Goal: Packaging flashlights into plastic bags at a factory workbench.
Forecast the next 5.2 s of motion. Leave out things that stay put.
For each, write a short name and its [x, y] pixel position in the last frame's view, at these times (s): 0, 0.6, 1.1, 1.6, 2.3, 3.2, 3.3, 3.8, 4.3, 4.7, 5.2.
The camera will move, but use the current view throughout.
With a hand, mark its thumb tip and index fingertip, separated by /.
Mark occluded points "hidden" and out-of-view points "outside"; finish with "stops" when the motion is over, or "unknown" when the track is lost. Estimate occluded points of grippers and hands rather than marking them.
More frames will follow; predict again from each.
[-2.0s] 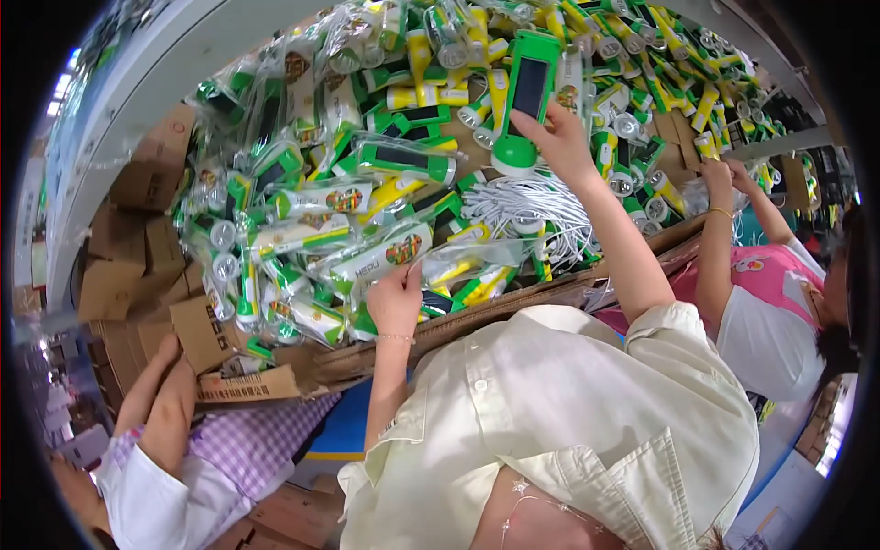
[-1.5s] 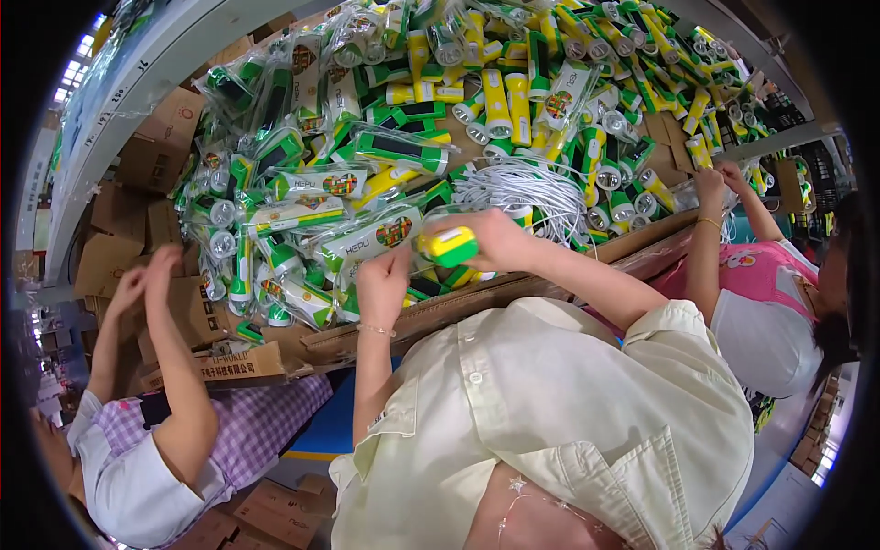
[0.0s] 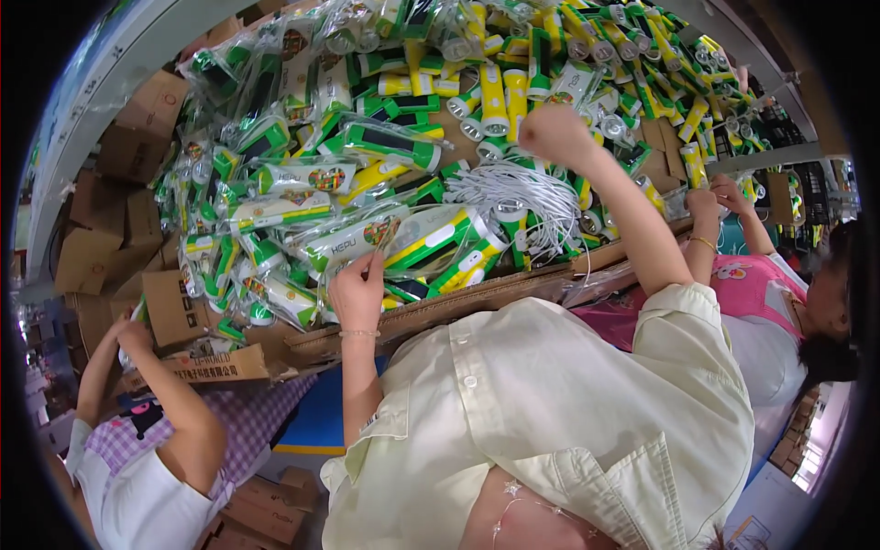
green and yellow flashlight: [433, 241] [418, 247] [417, 251] [409, 260] [357, 242] [364, 241] [373, 238] [415, 170] [227, 202] [206, 198] [206, 198]
clear printed plastic bag: [433, 236] [410, 245] [409, 251] [403, 258] [346, 242] [364, 239] [372, 235] [415, 170] [230, 200] [206, 198] [206, 198]
left hand: [379, 256]/[373, 258] [375, 263]/[373, 262] [382, 272]/[383, 259] [377, 266]/[377, 262] [263, 270]/[260, 268] [333, 228]/[328, 211] [359, 241]/[354, 225] [327, 259]/[319, 252] [381, 244]/[366, 220] [298, 250]/[293, 241] [358, 229]/[340, 212]
right hand: [523, 140]/[524, 140] [438, 234]/[434, 234] [432, 235]/[430, 235] [402, 251]/[393, 245] [423, 197]/[423, 188] [384, 221]/[385, 217] [392, 218]/[393, 214] [434, 166]/[434, 160] [302, 179]/[306, 176] [375, 212]/[375, 194] [462, 199]/[458, 192]

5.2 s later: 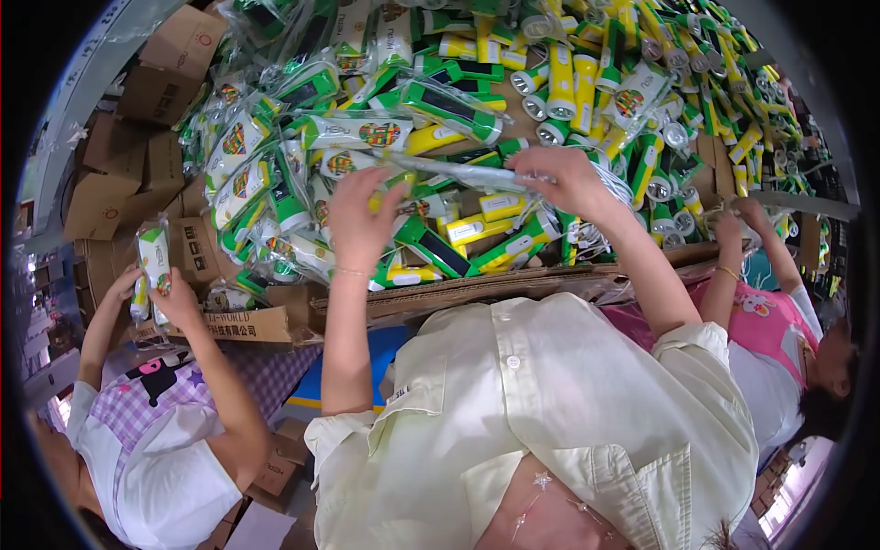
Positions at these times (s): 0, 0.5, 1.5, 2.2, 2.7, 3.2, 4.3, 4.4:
clear printed plastic bag: [457, 173] [515, 224] [483, 208] [509, 218] [499, 233] [488, 233] [477, 220] [477, 222]
left hand: [411, 192]/[392, 170] [491, 246]/[484, 228] [476, 211]/[472, 210] [502, 224]/[499, 211] [502, 243]/[496, 236] [446, 241]/[441, 237] [405, 225]/[398, 223] [407, 224]/[399, 229]
right hand: [526, 179]/[524, 171] [567, 206]/[565, 211] [492, 208]/[490, 204] [528, 218]/[526, 212] [520, 239]/[513, 238] [550, 241]/[538, 234] [552, 96]/[557, 72] [557, 94]/[563, 73]

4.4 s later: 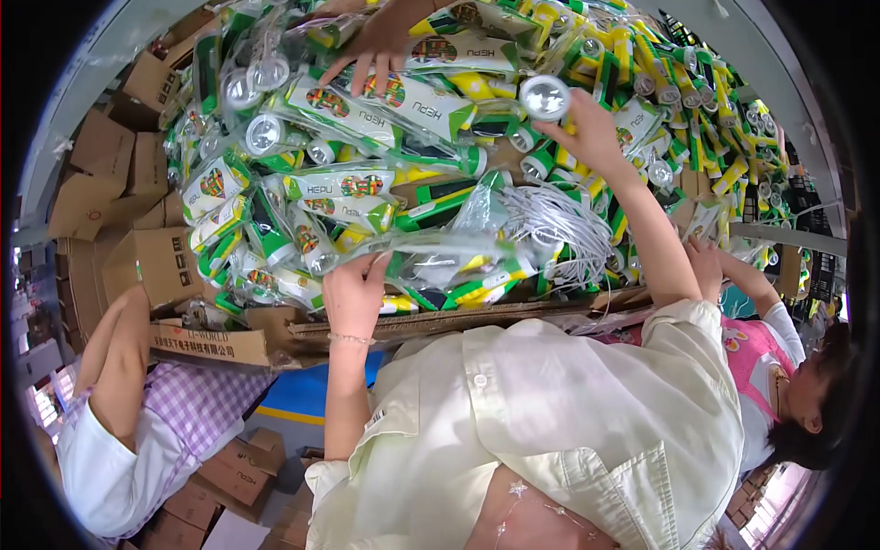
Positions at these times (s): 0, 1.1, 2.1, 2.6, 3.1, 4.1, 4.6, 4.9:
green and yellow flashlight: [549, 102] [439, 253] [438, 251] [445, 239] [444, 242] [444, 252] [461, 255] [402, 297]
clear printed plastic bag: [454, 257] [438, 249] [435, 248] [439, 234] [441, 236] [440, 247] [458, 247] [400, 294]
thin white cord: hidden hidden [431, 236] [432, 212] [438, 217] hidden hidden hidden
left hand: [385, 256]/[377, 260] [428, 250]/[432, 238] [407, 236]/[402, 241] [403, 247]/[397, 243] [410, 258]/[403, 248] [411, 277]/[408, 260] [389, 279]/[385, 276] [375, 275]/[371, 274]
right hand: [544, 129]/[551, 107] [466, 236]/[459, 231] [428, 243]/[418, 238] [485, 201]/[486, 198] [484, 206]/[487, 199] [459, 211]/[470, 203] [398, 287]/[396, 275] [396, 274]/[402, 267]

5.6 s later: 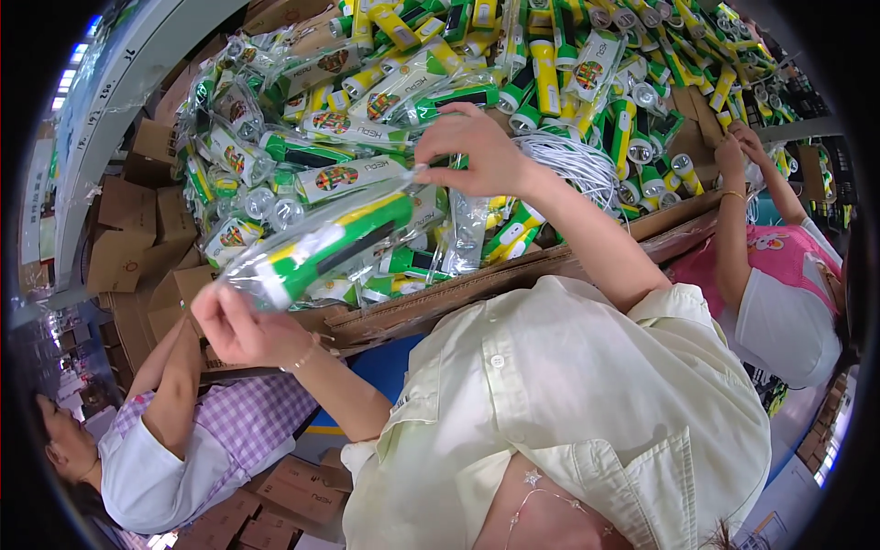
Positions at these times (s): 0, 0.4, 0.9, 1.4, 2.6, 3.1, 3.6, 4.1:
green and yellow flashlight: [334, 245] [228, 206] [208, 217] [225, 201] [326, 181] [329, 180] [320, 195] [199, 174]
clear printed plastic bag: [325, 241] [228, 197] [208, 212] [224, 199] [325, 177] [331, 175] [319, 192] [199, 174]
clear printed plastic bag: [463, 234] [463, 234] [451, 228] [457, 225] [454, 218] [454, 218] [454, 218] [464, 220]
left hand: [218, 287]/[221, 285] [189, 254]/[187, 247] [246, 211]/[236, 204] [218, 182]/[210, 174] [293, 188]/[289, 180] [301, 181]/[295, 176] [275, 191]/[275, 187] [161, 196]/[153, 194]
right hand: [429, 179]/[435, 171] [475, 222]/[474, 206] [468, 202]/[471, 197] [471, 205]/[462, 182] [328, 156]/[327, 152] [320, 162]/[317, 143] [331, 151]/[334, 142] [498, 215]/[496, 206]

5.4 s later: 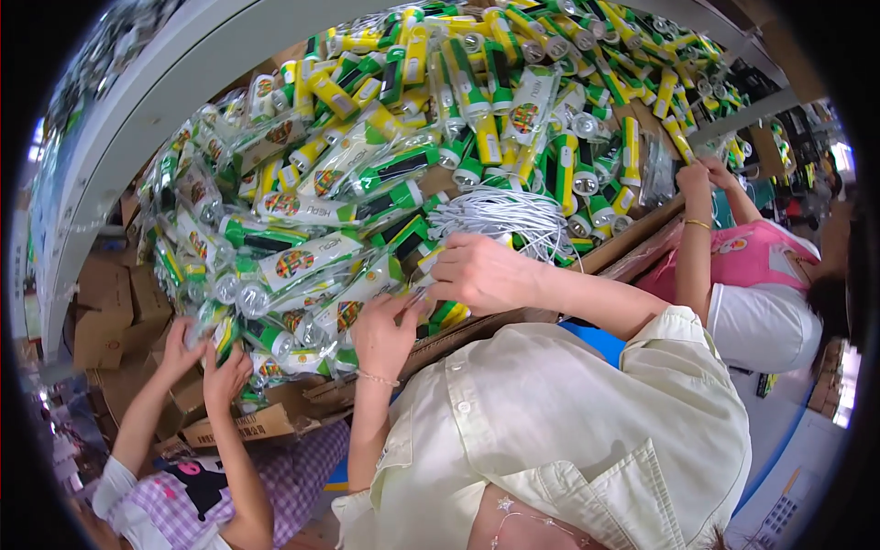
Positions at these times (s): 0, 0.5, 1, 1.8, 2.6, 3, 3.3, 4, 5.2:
green and yellow flashlight: hidden hidden [568, 148] [431, 309] [414, 283] [418, 280] [418, 279] [416, 279] [404, 296]
clear printed plastic bag: [419, 286] [428, 291] [437, 278] [417, 280] [412, 280] [413, 276] [411, 277] [411, 274] [386, 296]
thin white cord: hidden hidden hidden hidden hidden [488, 185] [493, 168] [498, 163] [378, 294]
left hand: [415, 304]/[404, 298] [365, 309]/[356, 308] [378, 302]/[371, 305] [394, 294]/[394, 291] [369, 310]/[367, 305] [371, 307]/[370, 301] [370, 303]/[369, 300] [371, 304]/[371, 302] [374, 314]/[369, 304]
right hand: [461, 296]/[449, 289] [541, 187]/[537, 175] [551, 155]/[567, 155] [444, 310]/[413, 287] [452, 229]/[446, 219] [500, 164]/[497, 161] [503, 113]/[495, 105] [519, 156]/[518, 147] [412, 277]/[399, 274]

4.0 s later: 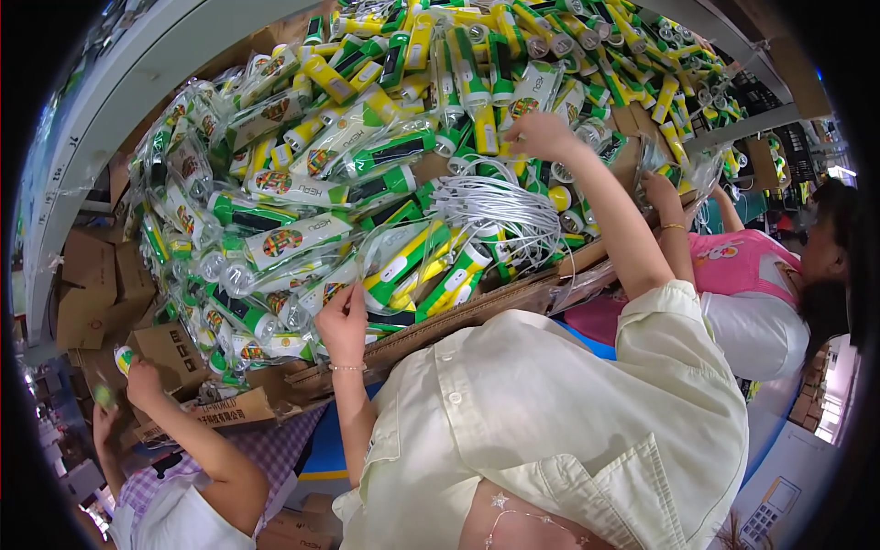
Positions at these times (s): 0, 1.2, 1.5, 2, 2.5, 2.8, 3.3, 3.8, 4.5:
green and yellow flashlight: [406, 264] [392, 280] [395, 267] [388, 280] [392, 278] [394, 277] [394, 281] [348, 302] [201, 289]
clear printed plastic bag: [401, 257] [379, 273] [385, 261] [385, 268] [382, 275] [383, 271] [385, 279] [345, 300] [199, 286]
thin white cord: [495, 154] [366, 277] [376, 252] hidden hidden hidden hidden hidden hidden
left hand: [358, 287]/[358, 285] [361, 297]/[356, 287] [362, 292]/[358, 283] [366, 293]/[361, 285] [363, 293]/[357, 285] [376, 308]/[361, 286] [358, 303]/[358, 298] [283, 323]/[287, 326] [124, 288]/[128, 285]
right hand: [516, 149]/[517, 140] [403, 261]/[389, 257] [421, 237]/[415, 233] [419, 285]/[413, 276] [394, 254]/[392, 252] [394, 245]/[397, 239] [357, 313]/[352, 297] [371, 274]/[377, 261] [500, 275]/[511, 285]

